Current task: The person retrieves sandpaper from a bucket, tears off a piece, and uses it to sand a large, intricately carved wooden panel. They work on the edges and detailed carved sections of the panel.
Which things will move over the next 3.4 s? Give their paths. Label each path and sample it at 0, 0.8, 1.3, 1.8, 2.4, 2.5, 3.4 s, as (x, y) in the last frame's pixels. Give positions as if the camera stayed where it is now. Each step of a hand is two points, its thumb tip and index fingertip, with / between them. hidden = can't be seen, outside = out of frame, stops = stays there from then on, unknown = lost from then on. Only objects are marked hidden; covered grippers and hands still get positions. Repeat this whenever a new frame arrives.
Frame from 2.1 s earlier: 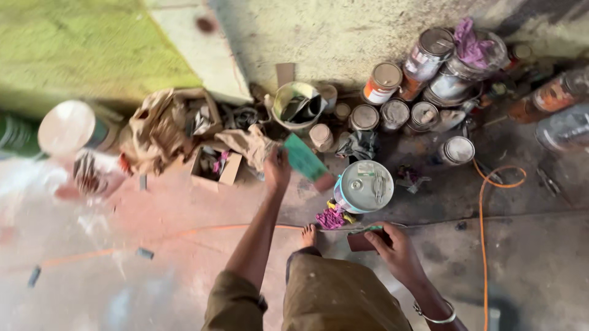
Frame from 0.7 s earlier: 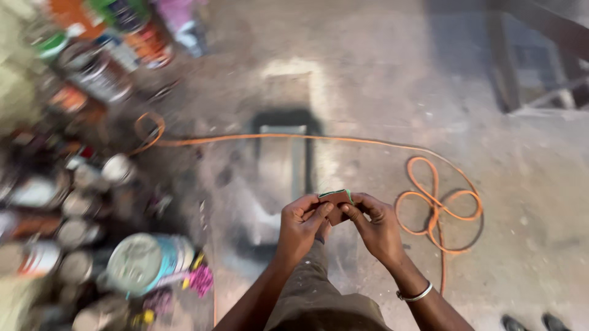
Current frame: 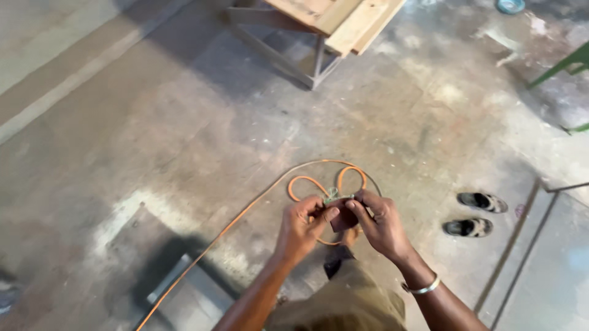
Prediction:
small folded red-brown sandpaper piece: (341, 211) (449, 32) outside outside outside outside outside
left hand: (335, 209)/(326, 213) (451, 23)/(449, 32) outside outside outside outside outside
right hand: (352, 203)/(351, 205) (451, 36)/(443, 40) outside outside outside outside outside

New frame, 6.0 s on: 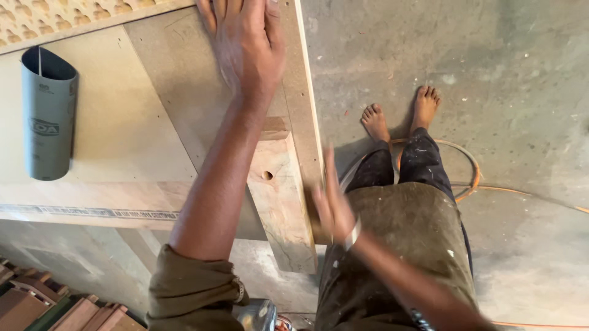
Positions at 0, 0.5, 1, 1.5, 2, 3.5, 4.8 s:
right hand: (311, 171)/(329, 131) (295, 97)/(313, 53) (280, 67)/(307, 16) (316, 211)/(334, 184) (314, 187)/(331, 148) outside outside

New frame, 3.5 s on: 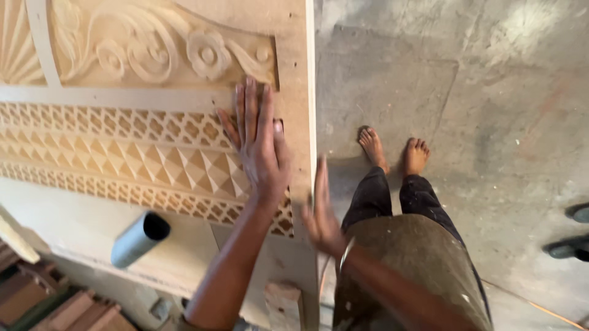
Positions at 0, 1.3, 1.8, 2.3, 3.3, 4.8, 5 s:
small folded red-brown sandpaper piece: hidden hidden hidden hidden (286, 143) hidden outside
left hand: (275, 123)/(268, 90) (269, 144)/(274, 108) (245, 154)/(257, 115) (249, 157)/(264, 118) (274, 151)/(263, 108) (126, 1)/(110, 3) outside
right hand: (305, 202)/(327, 161) (305, 76)/(311, 54) (297, 91)/(312, 59) (301, 122)/(314, 94) (281, 151)/(282, 112) (197, 12)/outside outside

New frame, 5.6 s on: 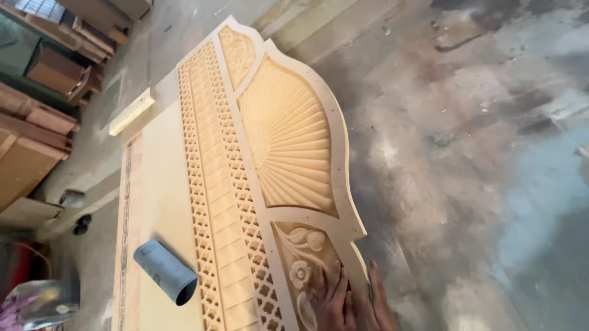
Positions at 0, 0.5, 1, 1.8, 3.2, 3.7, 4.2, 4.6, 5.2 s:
small folded red-brown sandpaper piece: hidden hidden (353, 253) (363, 291) (358, 261) (340, 248) (352, 289) (348, 257) (357, 303)
left hand: (349, 276)/(344, 254) (339, 294)/(335, 265) (344, 296)/(342, 271) (333, 221)/(329, 201) (331, 217)/(330, 199) (320, 219)/(327, 204) (318, 220)/(327, 206) (325, 229)/(320, 232) (331, 235)/(325, 240)
right hand: (361, 308)/(374, 276) (360, 290)/(370, 261) (351, 267)/(360, 245) (366, 297)/(366, 273) (361, 275)/(357, 254) (356, 291)/(352, 262) (351, 283)/(349, 257) (346, 286)/(358, 259) outside/(362, 302)

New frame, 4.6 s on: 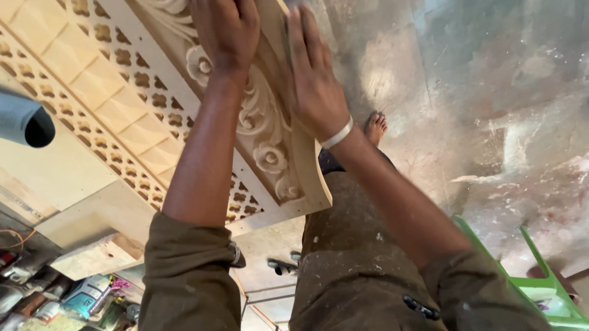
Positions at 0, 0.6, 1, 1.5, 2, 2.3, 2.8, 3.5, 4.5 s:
small folded red-brown sandpaper piece: (286, 37) (304, 100) (306, 84) outside outside (327, 28) outside outside outside
left hand: outside (252, 3)/(242, 14) outside outside outside (336, 34)/(334, 38) outside outside/(280, 15) outside/(269, 16)
right hand: (287, 81)/(302, 37) (293, 144)/(311, 97) (305, 112)/(316, 70) outside outside outside outside/(176, 19) (207, 8)/(165, 32) outside/(178, 15)

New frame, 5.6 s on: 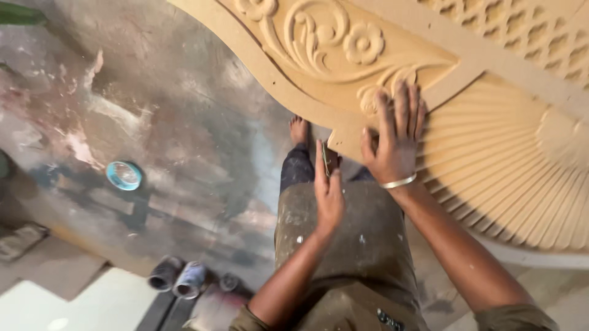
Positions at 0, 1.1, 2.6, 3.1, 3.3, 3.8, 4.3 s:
small folded red-brown sandpaper piece: (328, 159) (340, 150) (361, 158) (335, 136) (367, 160) (443, 215) (511, 265)
left hand: (336, 167)/(317, 138) (363, 154)/(318, 154) (380, 159)/(332, 155) (361, 138)/(316, 141) (433, 219)/(398, 202) (482, 248)/(443, 237) (514, 255)/(473, 243)
right hand: (365, 123)/(382, 84) (366, 128)/(357, 94) (368, 122)/(356, 93) (368, 123)/(356, 92) (370, 114)/(357, 84) (457, 208)/(447, 173) (464, 202)/(453, 175)

